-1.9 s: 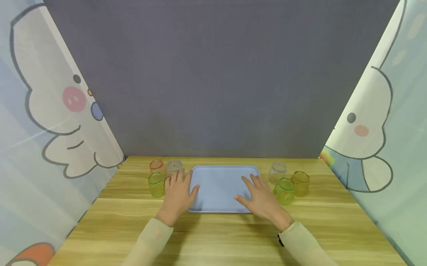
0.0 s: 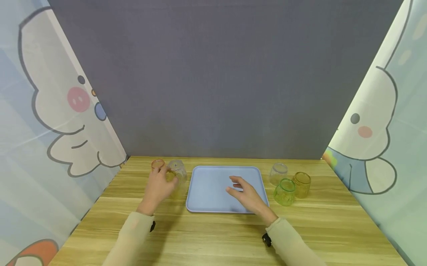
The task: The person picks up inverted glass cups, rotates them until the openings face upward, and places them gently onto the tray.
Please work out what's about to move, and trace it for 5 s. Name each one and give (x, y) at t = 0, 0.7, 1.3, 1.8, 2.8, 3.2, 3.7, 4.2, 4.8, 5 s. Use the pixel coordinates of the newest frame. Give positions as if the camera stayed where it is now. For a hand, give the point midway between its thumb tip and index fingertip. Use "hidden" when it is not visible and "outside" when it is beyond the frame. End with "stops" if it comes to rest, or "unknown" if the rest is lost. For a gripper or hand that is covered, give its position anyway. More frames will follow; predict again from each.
tall amber glass: (175, 185) (178, 180) (187, 180) (195, 183) (211, 186) (218, 186) (223, 186) (226, 182) (228, 178) (231, 176)
left hand: (170, 176) (168, 171) (174, 173) (183, 177) (200, 180) (207, 179) (211, 178) (213, 176) (209, 173) (206, 172)
right hand: (227, 185) (225, 184) (223, 182) (220, 182) (225, 183) (230, 181) (234, 181) (238, 178) (237, 172) (238, 170)

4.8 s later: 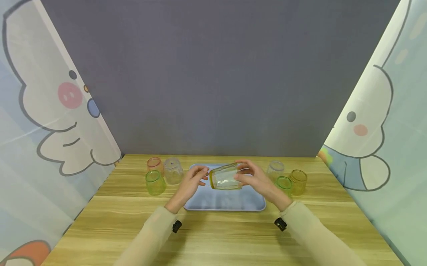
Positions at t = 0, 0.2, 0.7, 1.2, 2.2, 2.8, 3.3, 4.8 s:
tall amber glass: (226, 177) (228, 174) (233, 172) (237, 173) (251, 167) (250, 164) stops
left hand: (206, 172) (203, 170) (191, 169) (176, 169) (158, 169) (157, 171) (158, 172) (157, 175)
right hand: (235, 170) (235, 168) (237, 165) (237, 167) (249, 165) (247, 160) stops

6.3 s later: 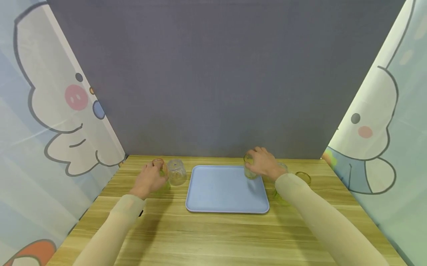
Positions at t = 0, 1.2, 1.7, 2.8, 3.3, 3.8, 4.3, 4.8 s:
green glass: (161, 185) (166, 184) (172, 183) (180, 177) (185, 178) (186, 176) (189, 174) (192, 177)
left hand: (161, 172) (166, 178) (169, 177) (173, 171) (175, 172) (173, 170) (175, 171) (179, 172)
right hand: (247, 160) (245, 164) (246, 165) (247, 173) (246, 174) (244, 174) (242, 175) (240, 175)

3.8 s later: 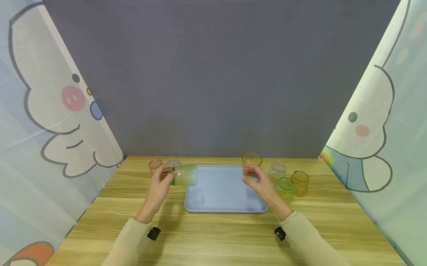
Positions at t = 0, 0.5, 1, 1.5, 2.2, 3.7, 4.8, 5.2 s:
green glass: (184, 176) (187, 174) (190, 177) (195, 178) (200, 182) (213, 184) (219, 180) (222, 178)
left hand: (172, 171) (174, 171) (178, 173) (182, 174) (188, 177) (202, 179) (209, 174) (210, 171)
right hand: (243, 174) (240, 175) (238, 174) (235, 175) (228, 176) (223, 180) (229, 177) (231, 174)

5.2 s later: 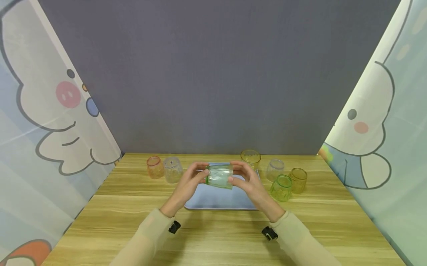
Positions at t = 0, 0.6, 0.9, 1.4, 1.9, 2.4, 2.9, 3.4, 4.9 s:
green glass: (220, 176) (222, 174) (224, 173) (229, 175) (234, 179) (238, 180) (242, 184) (246, 184) (253, 183)
left hand: (207, 169) (203, 166) (199, 164) (193, 163) (191, 164) (189, 162) (182, 160) (177, 159) (175, 162)
right hand: (229, 172) (231, 170) (232, 169) (234, 171) (234, 175) (236, 180) (237, 185) (241, 184) (246, 183)

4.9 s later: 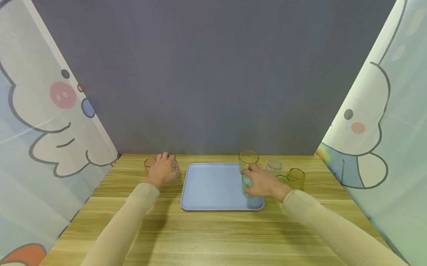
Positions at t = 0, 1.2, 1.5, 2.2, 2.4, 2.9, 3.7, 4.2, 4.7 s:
right hand: (245, 184) (246, 179) (247, 178) (247, 177) (249, 176) (250, 176) (247, 172) (242, 174) (240, 178)

